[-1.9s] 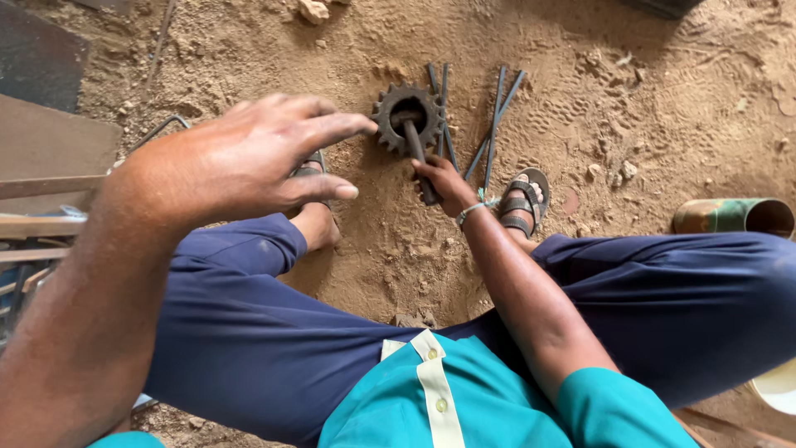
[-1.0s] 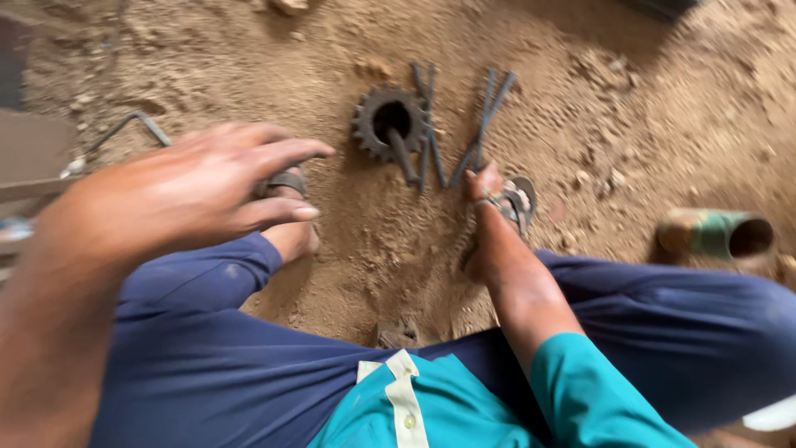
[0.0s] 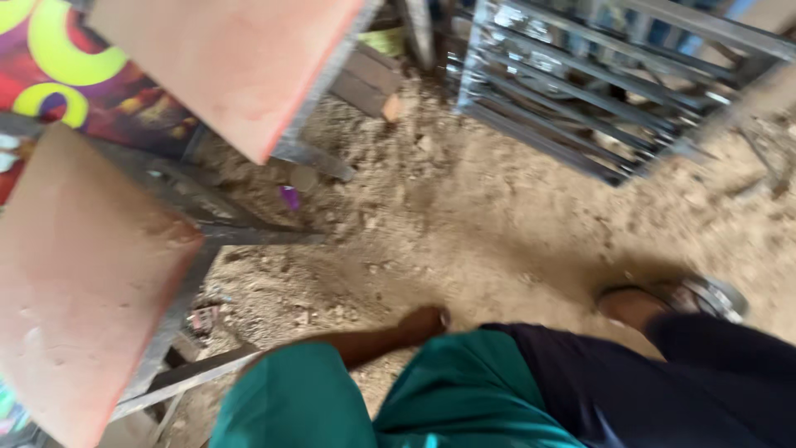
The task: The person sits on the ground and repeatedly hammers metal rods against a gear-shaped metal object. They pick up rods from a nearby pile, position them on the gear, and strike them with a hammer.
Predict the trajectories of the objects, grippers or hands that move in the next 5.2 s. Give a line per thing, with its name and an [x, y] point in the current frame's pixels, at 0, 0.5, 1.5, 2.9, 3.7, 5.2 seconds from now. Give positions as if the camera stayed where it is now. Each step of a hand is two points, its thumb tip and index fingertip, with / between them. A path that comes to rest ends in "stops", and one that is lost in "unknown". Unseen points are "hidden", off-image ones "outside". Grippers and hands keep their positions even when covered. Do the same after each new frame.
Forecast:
left hand: [454, 326]/[449, 324] [542, 322]/[539, 321] outside outside outside outside
right hand: [739, 371]/[754, 372] outside outside outside outside outside

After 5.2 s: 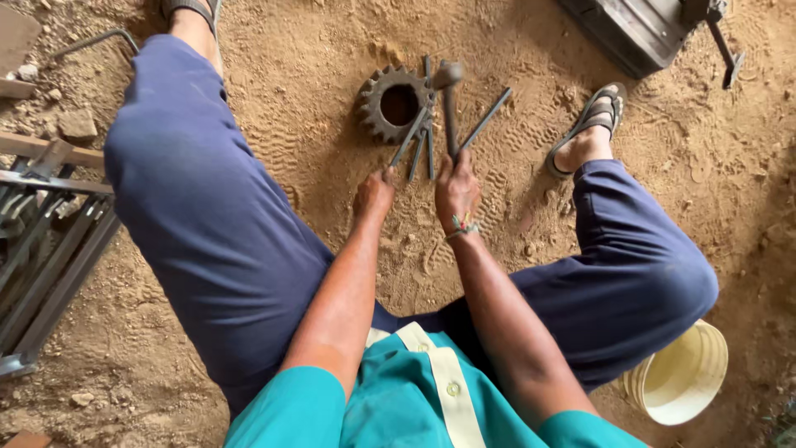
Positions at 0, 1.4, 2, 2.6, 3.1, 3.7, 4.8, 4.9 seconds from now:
small metal hammer: [449, 121] [453, 126] [466, 113] [454, 127] [452, 127] [457, 127] [454, 136] [460, 134]
thin metal rod: [400, 151] [393, 153] [391, 155] [387, 160] [385, 158] [385, 159] stops
left hand: [388, 169]/[385, 179] [382, 172]/[374, 159] [381, 174]/[376, 165] [381, 176]/[372, 165] [375, 174]/[372, 166] [375, 175]/[371, 168] stops
right hand: [448, 158]/[449, 162] [450, 158]/[453, 161] [458, 153]/[459, 154] [452, 159]/[459, 160] [451, 163]/[450, 166] [453, 163]/[456, 160] [461, 161]/[454, 168] [465, 156]/[457, 161]

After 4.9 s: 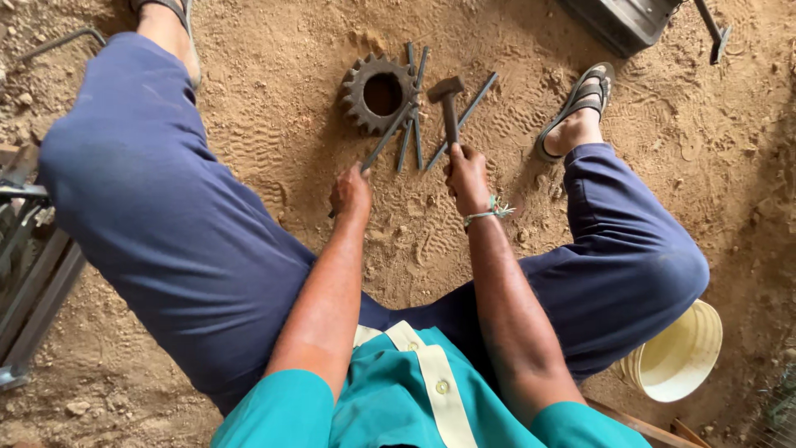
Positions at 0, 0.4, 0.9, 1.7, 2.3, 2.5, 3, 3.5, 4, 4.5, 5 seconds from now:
small metal hammer: [450, 123] [465, 118] [463, 118] [435, 119] [451, 116] [458, 126] [463, 132] [460, 119] [446, 104] [466, 104] [452, 138]
thin metal rod: [372, 157] [392, 127] [393, 141] [392, 146] [386, 147] [390, 138] [393, 144] [395, 140] [392, 144] [387, 144] [383, 141]
left hand: [362, 173]/[360, 168] [383, 146]/[379, 146] [384, 160]/[381, 161] [378, 158]/[383, 171] [376, 162]/[373, 165] [385, 152]/[379, 149] [385, 160]/[382, 159] [388, 158]/[383, 159] [382, 159]/[381, 163] [378, 159]/[374, 161] [375, 154]/[375, 161]
right hand: [455, 146]/[448, 152] [460, 138]/[456, 145] [457, 137]/[455, 145] [439, 151]/[436, 152] [452, 143]/[445, 148] [458, 140]/[448, 148] [459, 141]/[451, 150] [457, 142]/[451, 144] [447, 137]/[449, 133] [473, 129]/[461, 134] [479, 150]/[471, 149]

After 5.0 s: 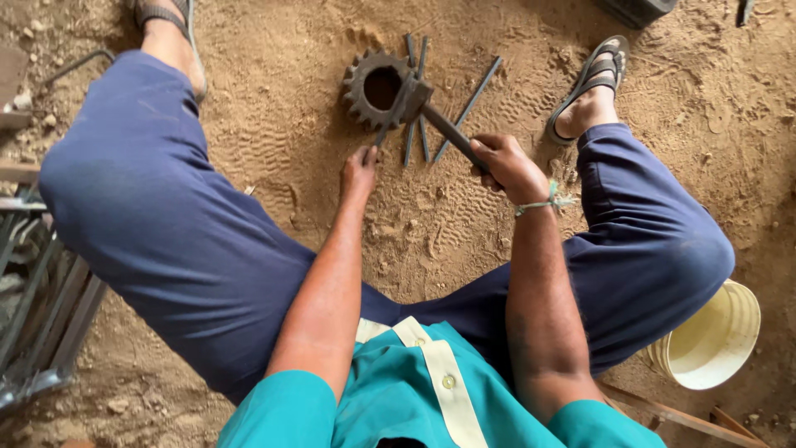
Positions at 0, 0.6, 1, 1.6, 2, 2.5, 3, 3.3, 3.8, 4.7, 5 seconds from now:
small metal hammer: [445, 128] [451, 100] [430, 102] [435, 119] [416, 252] [401, 239] [394, 257] [394, 234] [395, 228] [427, 257] [414, 243]
left hand: [372, 149]/[374, 155] [365, 147]/[367, 155] [375, 144]/[380, 155] [382, 148]/[386, 162] [382, 149]/[387, 157] [384, 146]/[389, 159] [382, 146]/[385, 155] [383, 145]/[386, 153] [385, 144]/[387, 150] [385, 147]/[376, 141] [388, 147]/[380, 140]
right hand: [474, 139]/[467, 138] [454, 124]/[452, 125] [434, 126]/[431, 128] [461, 152]/[468, 143] [447, 250]/[441, 243] [434, 246]/[430, 243] [418, 265]/[416, 261] [417, 248]/[419, 242] [420, 240]/[421, 235] [450, 245]/[447, 248] [443, 237]/[435, 238]

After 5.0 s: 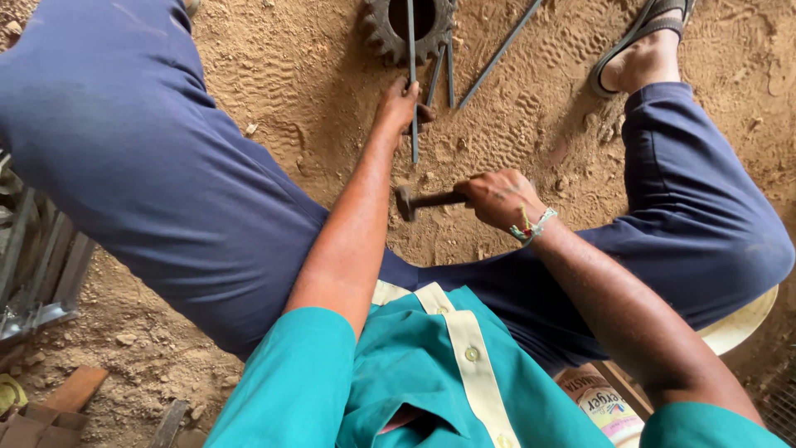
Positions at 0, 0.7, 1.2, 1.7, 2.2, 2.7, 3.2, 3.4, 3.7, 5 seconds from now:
small metal hammer: [438, 200] [515, 124] [537, 80] [493, 43] [497, 51] [487, 56] [485, 42] [484, 37] stops
thin metal rod: [413, 77] [468, 59] [432, 56] [421, 76] [413, 89] [416, 82] [404, 83] [405, 82] [401, 81] [383, 76]
left hand: [415, 86]/[405, 77] [461, 42]/[485, 41] [424, 82]/[425, 72] [420, 85]/[411, 81] [416, 90]/[409, 75] [416, 79]/[414, 74] [405, 72]/[411, 87] [406, 69]/[413, 84] [405, 66]/[407, 75] [390, 65]/[390, 69]
right hand: [471, 197]/[461, 197] [539, 145]/[543, 131] [541, 114]/[549, 114] [492, 83]/[491, 94] [497, 88]/[492, 104] [493, 91]/[498, 101] [497, 77]/[502, 88] [492, 76]/[495, 88] [492, 72]/[496, 81] [498, 77]/[496, 84]

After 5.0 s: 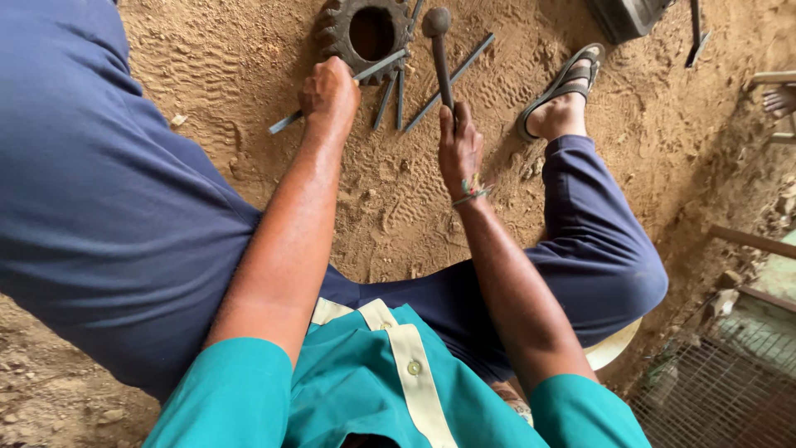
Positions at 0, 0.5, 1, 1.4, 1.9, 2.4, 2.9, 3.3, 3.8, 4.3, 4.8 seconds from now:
small metal hammer: [442, 71] [443, 70] [428, 84] [425, 85] [429, 93] [434, 76] [441, 76] [444, 67] [424, 78] [442, 78] [447, 85]
left hand: [348, 80]/[348, 84] [351, 82]/[349, 84] [350, 87]/[349, 89] [353, 91]/[352, 89] [349, 88]/[349, 84] [346, 81]/[346, 78] [345, 81]/[348, 79] [346, 82]/[347, 83] [348, 96]/[346, 90] stops
right hand: [448, 111]/[445, 117] [442, 112]/[438, 117] [438, 112]/[434, 116] [435, 116]/[430, 121] [433, 124]/[421, 133] [439, 116]/[437, 124] [449, 111]/[448, 117] [449, 109]/[451, 109] [437, 110]/[434, 117] [445, 111]/[431, 120] [451, 107]/[435, 125]

